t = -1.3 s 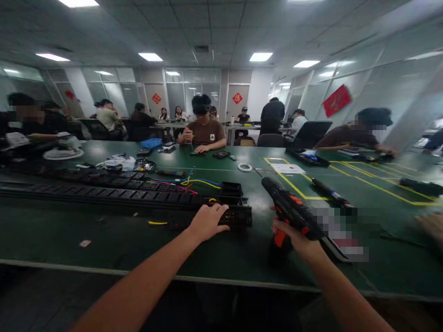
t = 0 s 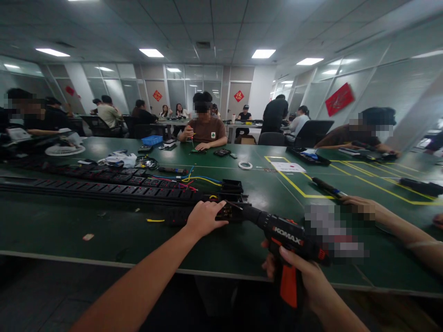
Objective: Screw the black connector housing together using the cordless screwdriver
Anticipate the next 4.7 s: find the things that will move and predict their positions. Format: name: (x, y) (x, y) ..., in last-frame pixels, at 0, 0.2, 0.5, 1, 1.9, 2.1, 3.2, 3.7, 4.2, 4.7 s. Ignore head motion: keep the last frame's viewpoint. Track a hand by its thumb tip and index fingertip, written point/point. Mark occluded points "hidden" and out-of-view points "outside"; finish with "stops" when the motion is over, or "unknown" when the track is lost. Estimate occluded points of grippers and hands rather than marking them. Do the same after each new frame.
black and orange cordless screwdriver: (287, 243) (283, 235) (274, 229) (275, 232) (272, 232) (276, 230) (270, 245) (269, 236) (268, 219) (267, 217)
black connector housing with yellow wire: (201, 215) (196, 210) (195, 209) (190, 213) (194, 208) (195, 209) (197, 217) (196, 207) stops
left hand: (227, 221)/(224, 202) (224, 211)/(219, 194) (223, 210)/(219, 196) (219, 212)/(216, 195) (222, 209)/(217, 194) (221, 212)/(217, 196) (224, 226)/(221, 209) (220, 213)/(218, 197) (224, 214)/(219, 198) (227, 212)/(221, 199)
right hand: (278, 248)/(264, 246) (274, 241)/(261, 238) (268, 236)/(254, 235) (269, 241)/(255, 240) (264, 237)/(253, 235) (263, 243)/(256, 234) (271, 261)/(267, 255) (267, 252)/(267, 247) (257, 231)/(256, 229) (257, 232)/(255, 227)

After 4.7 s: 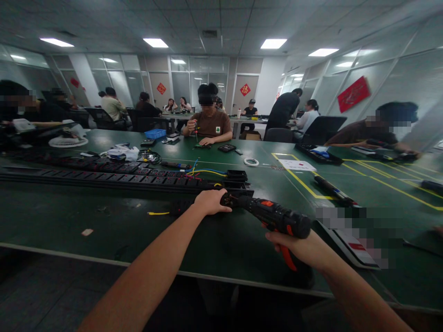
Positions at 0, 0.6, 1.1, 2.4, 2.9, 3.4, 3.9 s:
black and orange cordless screwdriver: (277, 219) (266, 217) (266, 217) (271, 213) stops
right hand: (266, 235)/(263, 229) (256, 233)/(259, 230) (256, 233)/(258, 233) (262, 232)/(263, 232) (262, 231)/(261, 229) (259, 229)/(256, 223) (257, 229)/(260, 231)

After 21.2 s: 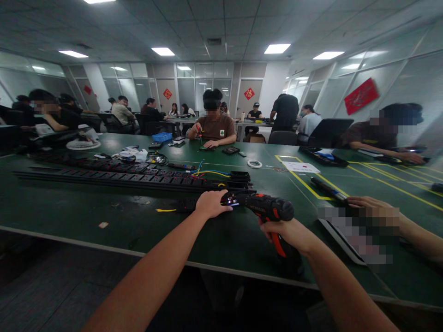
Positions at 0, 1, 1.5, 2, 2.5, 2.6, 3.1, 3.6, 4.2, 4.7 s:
right hand: (263, 229)/(262, 229) (264, 228)/(259, 224) (262, 228)/(261, 228) (264, 227)/(260, 224) (263, 228)/(260, 226) (263, 229)/(261, 226) (263, 229)/(261, 228) (263, 227)/(256, 221) (263, 228)/(260, 226) (262, 228)/(261, 227)

